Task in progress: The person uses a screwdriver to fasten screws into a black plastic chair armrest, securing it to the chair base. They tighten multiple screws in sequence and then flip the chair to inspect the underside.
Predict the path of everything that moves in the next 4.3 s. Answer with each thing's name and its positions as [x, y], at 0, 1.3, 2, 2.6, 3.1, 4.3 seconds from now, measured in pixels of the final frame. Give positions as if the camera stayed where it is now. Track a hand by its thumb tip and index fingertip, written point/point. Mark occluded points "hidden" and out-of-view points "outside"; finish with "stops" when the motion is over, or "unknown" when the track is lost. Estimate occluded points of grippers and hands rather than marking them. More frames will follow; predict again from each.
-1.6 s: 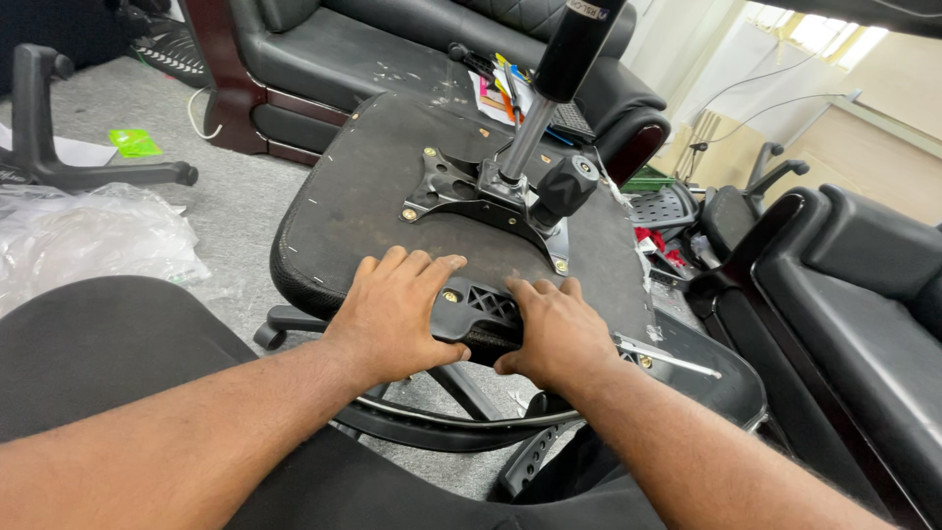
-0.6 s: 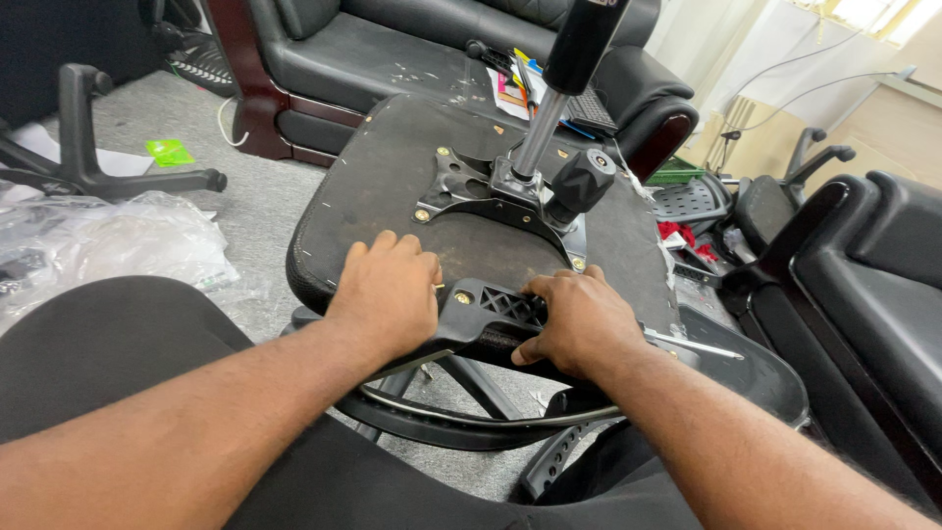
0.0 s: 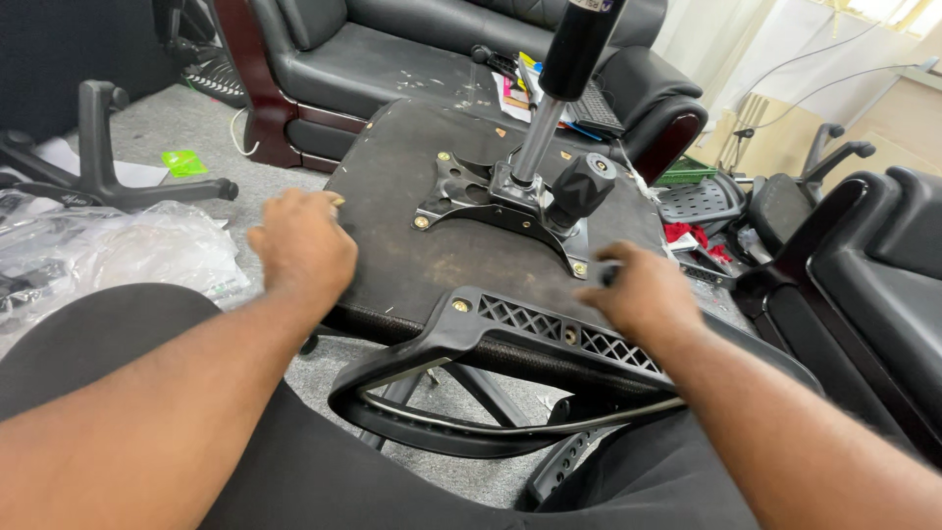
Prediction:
black-handled screwdriver: [612, 277] [718, 397] [699, 396] hidden hidden [670, 231]
brass screw: [337, 202] [298, 168] [253, 196] [269, 194] [272, 192] [565, 283]
left hand: [328, 222]/[327, 197] [299, 176]/[310, 180] [261, 199]/[270, 201] [272, 201]/[276, 202] [274, 190]/[282, 194] [577, 298]/[574, 281]
right hand: [580, 300]/[602, 261] [645, 306]/[645, 333] [643, 312]/[639, 336] [647, 310]/[647, 339] [636, 325]/[641, 345] [678, 169]/[720, 147]

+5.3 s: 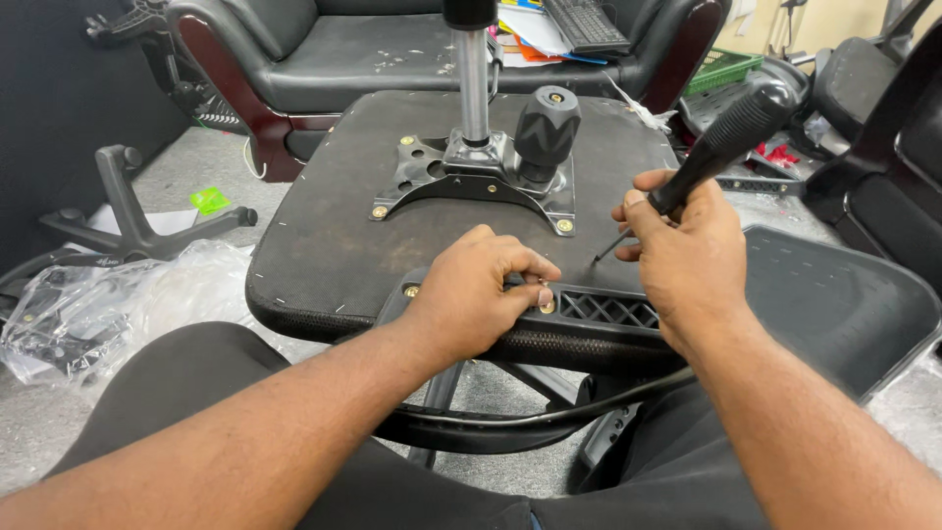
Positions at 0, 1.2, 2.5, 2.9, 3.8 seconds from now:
black-handled screwdriver: [674, 191] [621, 199] [569, 185] stops
brass screw: [545, 291] [542, 306] stops
left hand: [547, 297]/[553, 278] [542, 306]/[545, 304] [555, 283]/[562, 270] [561, 278]/[570, 261] [562, 272]/[565, 260]
right hand: [629, 197]/[641, 185] [609, 164]/[599, 174] [551, 207]/[572, 178] [549, 210]/[558, 175] [545, 219]/[547, 178]

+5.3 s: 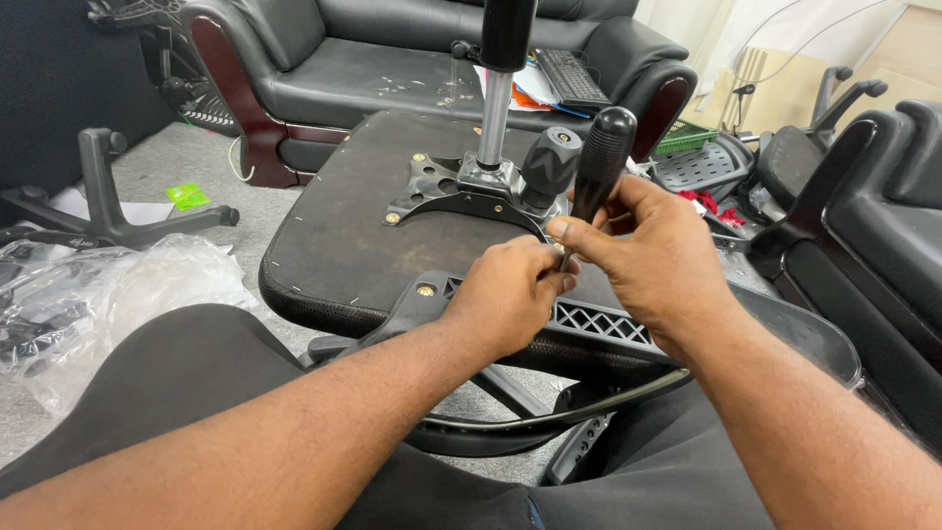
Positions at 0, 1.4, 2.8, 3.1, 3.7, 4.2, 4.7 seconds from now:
right hand: [565, 231]/[575, 214] [573, 215]/[610, 112] [579, 215]/[589, 132] [569, 209]/[580, 105] [572, 208]/[597, 108] [580, 188]/[593, 71] [579, 211]/[579, 115]

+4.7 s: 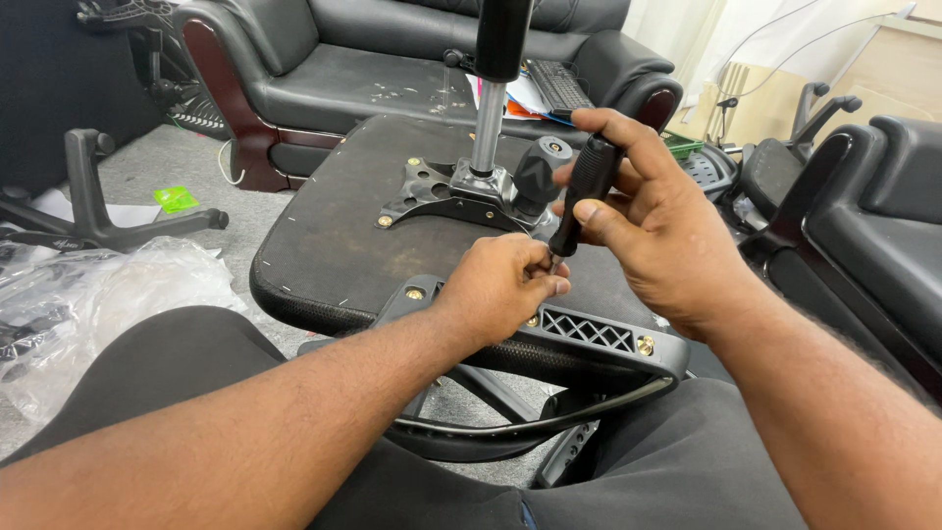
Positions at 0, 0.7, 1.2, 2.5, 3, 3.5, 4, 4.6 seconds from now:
black-handled screwdriver: [570, 225] [577, 229] [583, 230] [580, 229] [593, 222] [470, 207] [458, 203] [435, 194]
left hand: [565, 285]/[561, 278] [518, 373]/[518, 292] [537, 357]/[520, 294] [540, 356]/[522, 299] [470, 361]/[459, 271] [465, 352]/[429, 272] [452, 376]/[424, 277] [454, 358]/[421, 280]
right hand: [580, 217]/[581, 121] [573, 211]/[593, 131] [591, 189]/[622, 119] [566, 202]/[606, 132] [595, 207]/[647, 105] [473, 187]/[511, 85] [456, 188]/[484, 84] [420, 158]/[453, 81]

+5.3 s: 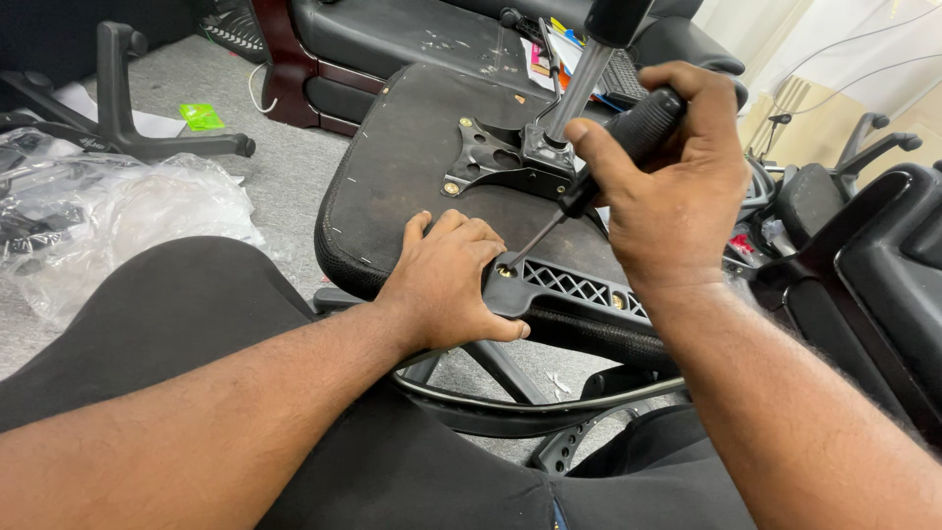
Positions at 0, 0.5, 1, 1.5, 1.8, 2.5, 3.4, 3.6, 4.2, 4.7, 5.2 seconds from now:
black-handled screwdriver: [592, 181] [569, 171] [586, 182] [562, 178] [551, 186] [568, 165] [541, 160] [583, 184] [567, 173] [566, 166] [548, 163]
brass screw: [506, 271] [509, 274] [510, 273] [500, 266] [496, 269] [492, 266] stops
left hand: [520, 337]/[495, 250] [520, 338]/[497, 259] [524, 342]/[499, 249] [478, 322]/[493, 241] stops
right hand: [575, 127]/[644, 80] [578, 101]/[607, 41] [640, 52]/[651, 54] [580, 39]/[596, 100] [610, 7]/[597, 92] [646, 27]/[609, 97] [546, 134]/[566, 32] [569, 138]/[626, 70] [559, 129]/[624, 43] [553, 131]/[619, 24] [541, 148]/[579, 30]

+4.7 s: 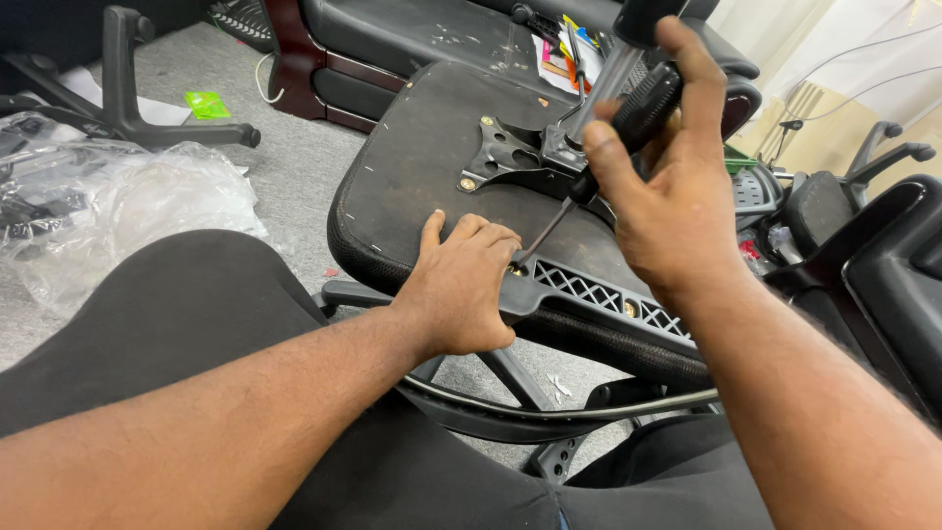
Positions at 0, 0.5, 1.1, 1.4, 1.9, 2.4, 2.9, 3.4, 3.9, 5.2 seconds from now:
black office chair seat with armrest and gas lift: [542, 213] [542, 213] [550, 216] [554, 227] [568, 231] [573, 239] [565, 240] stops
black-handled screwdriver: [596, 168] [578, 165] [594, 159] [748, 208] [836, 272] [857, 334] [843, 333] [861, 329] [831, 321] [806, 329]
brass screw: [743, 391] [743, 391] [743, 391] [743, 391] [743, 391] [743, 391] [729, 427] hidden hidden [727, 429]
left hand: [499, 328]/[510, 243] [496, 328]/[507, 242] [494, 328]/[509, 242] [487, 323]/[537, 232] [621, 421]/[636, 331] [653, 419]/[652, 335] [685, 404]/[672, 384] [698, 393]/[677, 387] [697, 405]/[672, 387] [702, 379]/[728, 379]
right hand: [584, 132]/[660, 23] [570, 149]/[618, 27] [592, 145]/[671, 33] [762, 180]/[860, 86] [857, 249]/outside [872, 321]/outside [863, 317]/outside [876, 300]/outside [880, 318]/outside [846, 307]/[878, 205]

